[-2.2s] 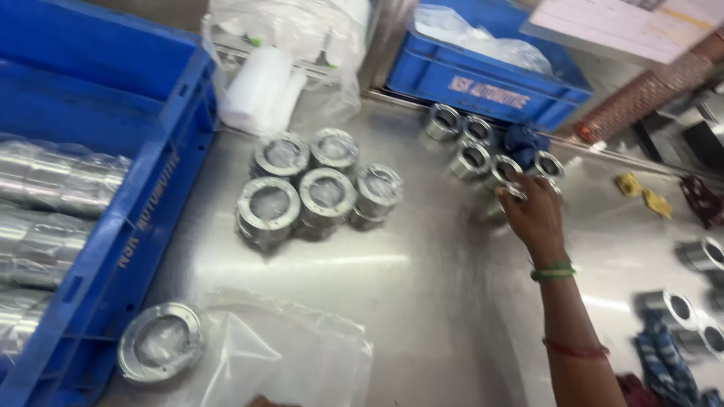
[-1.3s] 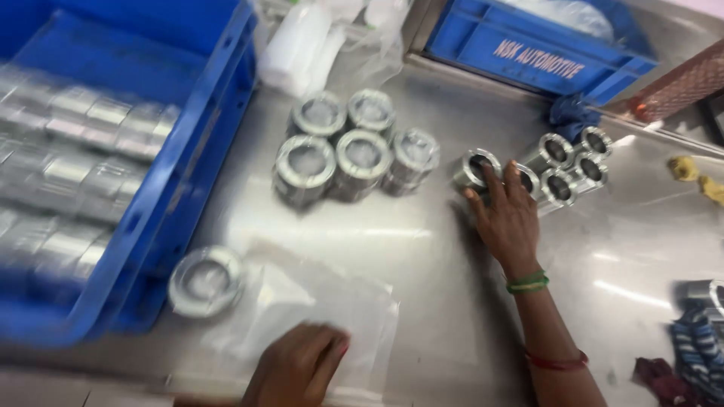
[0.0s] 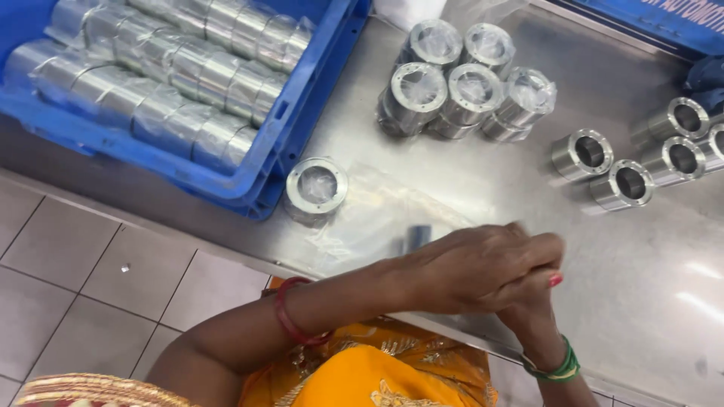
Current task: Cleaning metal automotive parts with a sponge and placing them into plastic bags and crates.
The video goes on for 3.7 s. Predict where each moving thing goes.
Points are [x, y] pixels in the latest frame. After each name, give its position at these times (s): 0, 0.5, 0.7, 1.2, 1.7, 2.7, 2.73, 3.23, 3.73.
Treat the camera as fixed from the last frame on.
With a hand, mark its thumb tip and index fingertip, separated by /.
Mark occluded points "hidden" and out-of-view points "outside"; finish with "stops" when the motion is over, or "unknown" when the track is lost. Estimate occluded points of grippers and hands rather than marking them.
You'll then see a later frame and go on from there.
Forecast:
steel ring: [420, 240] [478, 243] [495, 262] [598, 118] [555, 89] stops
steel ring: [583, 155] [583, 155] [583, 155] [570, 151] [562, 149] [419, 246] [441, 251] [508, 271] [518, 282]
clear plastic bag: [436, 232] [473, 277] [495, 267] [600, 117] [552, 90] stops
clear plastic bag: hidden hidden hidden [405, 232] [417, 236] [424, 252] [438, 256] [522, 318] [510, 279]
left hand: [545, 285]/[541, 264] [465, 255]/[460, 228] [492, 294]/[469, 247] [444, 308]/[457, 270] [440, 277]/[431, 278] [558, 284]/[550, 272] [569, 284]/[557, 270] [487, 300]/[478, 264] [505, 334]/[495, 289]
right hand: [475, 267]/[489, 252] [466, 280]/[469, 267] [465, 290]/[491, 257] [606, 100]/[621, 98] [542, 150]/[563, 138] [500, 294]/[500, 266] [499, 310]/[506, 272] [502, 311]/[515, 312] [484, 287]/[532, 267]

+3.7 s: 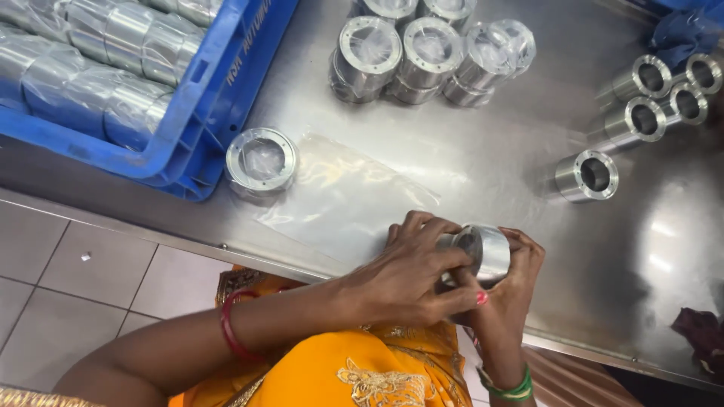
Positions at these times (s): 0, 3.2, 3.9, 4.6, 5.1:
steel ring: [483, 253] [487, 2] stops
steel ring: [587, 176] [536, 225] [411, 248] [429, 243] [428, 209]
clear plastic bag: [477, 251] outside stops
clear plastic bag: [345, 203] [345, 203] [320, 196] [471, 237] [437, 243]
left hand: [473, 306]/[463, 262] [349, 246]/[345, 243] [380, 239]/[372, 244] [434, 277]/[453, 213] [421, 235]/[406, 199]
right hand: [453, 261]/[500, 237] [472, 242]/[516, 190] [409, 258]/[422, 213] [446, 253]/[446, 237] [439, 248]/[441, 222]

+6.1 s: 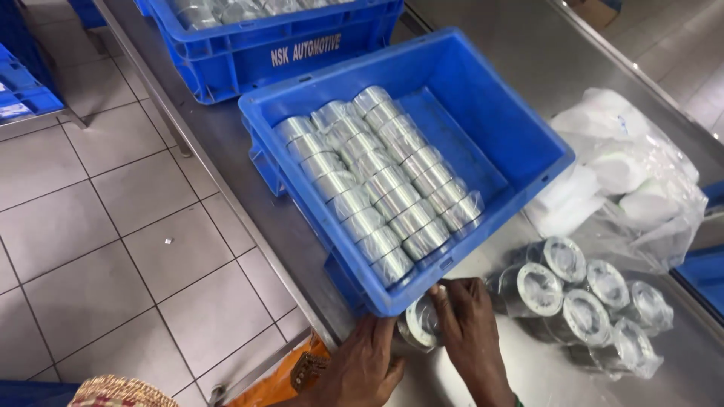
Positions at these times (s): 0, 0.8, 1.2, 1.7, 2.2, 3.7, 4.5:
steel ring: [425, 320] [470, 347] [465, 357] [471, 400] outside hidden [465, 161]
plastic-wrapped steel ring: [407, 329] hidden hidden outside outside hidden [472, 169]
stack of wrapped steel rings: [527, 291] [510, 304] [495, 345] outside outside [489, 184] [482, 200]
stack of wrapped steel rings: [577, 318] [577, 318] [577, 318] [577, 318] [577, 318] [577, 318] [569, 344]
stack of wrapped steel rings: [622, 348] [622, 348] [622, 348] [622, 348] [622, 348] [622, 348] [612, 373]
clear plastic bag: [425, 320] [442, 335] [450, 343] [451, 383] hidden hidden hidden
left hand: [402, 366]/[392, 300] [440, 380]/[478, 326] [444, 375]/[480, 333] outside/[496, 388] outside/[471, 389] [481, 200]/[507, 162] [553, 358]/[619, 341]
right hand: [433, 291]/[441, 291] [515, 342]/[514, 269] [500, 390]/[510, 326] outside/[525, 406] outside/[488, 393] [501, 179]/[512, 168] [595, 371]/[635, 330]

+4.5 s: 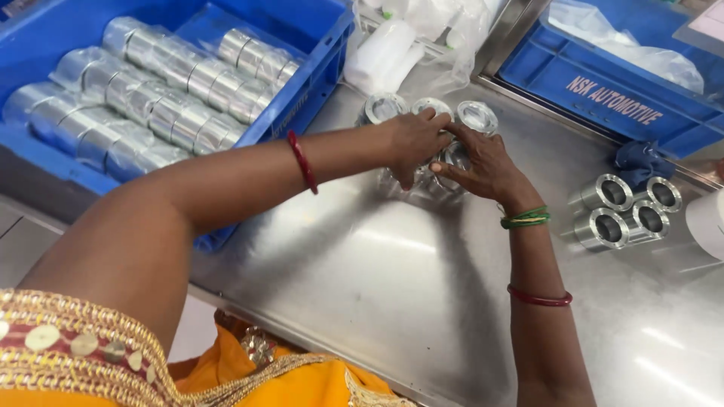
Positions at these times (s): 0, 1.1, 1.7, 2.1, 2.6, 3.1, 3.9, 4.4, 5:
steel ring: [449, 128] [449, 128] hidden hidden hidden [463, 170] [493, 280] [419, 296] [281, 64]
steel ring: [476, 119] [476, 119] [476, 119] [476, 119] [476, 119] [467, 152] [519, 278] [430, 305] [301, 70]
stack of wrapped steel rings: [407, 170] [381, 281] [294, 70] [195, 10] [214, 57] [173, 51] stops
stack of wrapped steel rings: [448, 172] [410, 299] [322, 77] [214, 21] [234, 71] [218, 75] stops
stack of wrapped steel rings: [431, 112] [431, 112] [431, 112] [431, 112] [431, 112] [431, 112] [425, 225] [403, 288] [263, 60]
left hand: [403, 188]/[441, 144] [361, 323]/[392, 241] [233, 44]/outside outside [194, 61]/[201, 30] [387, 128]/[400, 105] [413, 242]/[437, 208] [385, 323]/[415, 256] [235, 75]/[251, 8]
right hand: [434, 177]/[445, 128] [394, 333]/[395, 253] [274, 112]/[271, 15] [168, 36]/outside [200, 65]/[210, 21] [453, 175]/[450, 129] [488, 288]/[499, 260] [413, 330]/[422, 258] [260, 101]/[256, 15]

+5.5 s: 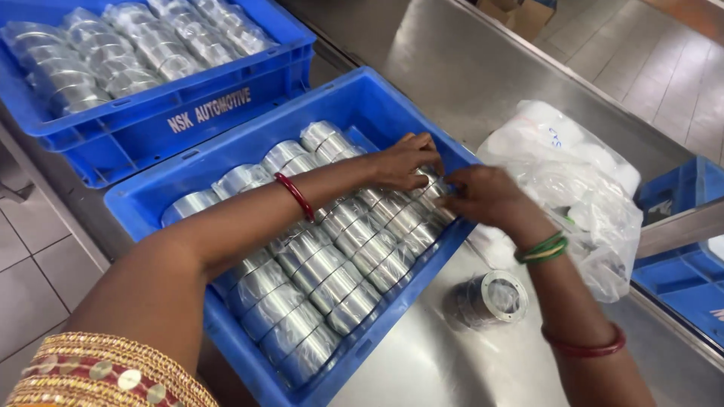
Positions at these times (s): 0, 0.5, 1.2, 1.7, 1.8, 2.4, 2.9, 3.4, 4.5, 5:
steel ring: [438, 199] [430, 180] [429, 188] [434, 195] stops
steel ring: [449, 210] [440, 192] [440, 200] [446, 205] stops
stack of wrapped steel rings: [424, 183] [416, 163] [414, 170] stops
left hand: [427, 191]/[439, 173] [431, 138]/[420, 136] [436, 158]/[414, 145] [564, 242]/[584, 234] [574, 256]/[593, 234] [519, 235]/[509, 213] [518, 246]/[510, 222] [446, 256]/[445, 232] [446, 242]/[452, 221] [446, 233]/[455, 215]
right hand: [438, 202]/[449, 181] [452, 184]/[448, 183] [481, 218]/[481, 209] [551, 257]/[559, 246] [545, 253]/[555, 244] [546, 267]/[535, 276] [552, 272]/[561, 266] [532, 250]/[544, 224] [534, 237]/[541, 221] [536, 240]/[549, 222]

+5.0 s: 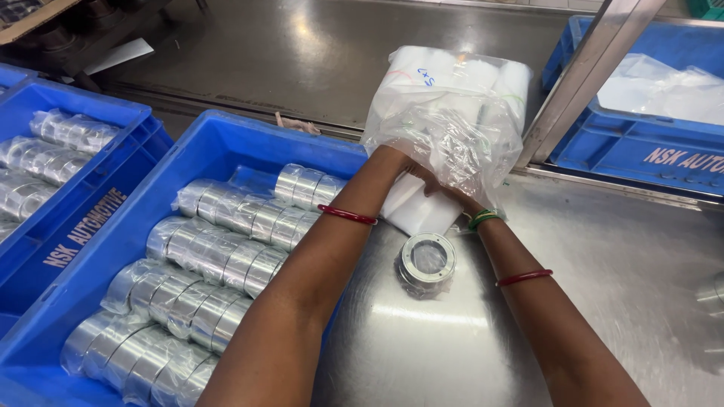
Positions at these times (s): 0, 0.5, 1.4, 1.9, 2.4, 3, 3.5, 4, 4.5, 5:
bundle of white plastic bags: [421, 208] [417, 206] [422, 198] [423, 196] [422, 203] outside outside outside outside outside
left hand: [343, 222]/[348, 200] [405, 171]/[410, 151] [441, 124]/[438, 112] [438, 145]/[431, 129] [454, 111]/[425, 107] [435, 237]/[430, 212] outside outside/[470, 396] outside/[469, 406] outside
right hand: [418, 187]/[429, 163] [415, 179]/[433, 151] [426, 193]/[428, 174] [424, 185]/[415, 178] [450, 199]/[447, 184] [653, 348]/[642, 320] outside outside outside outside

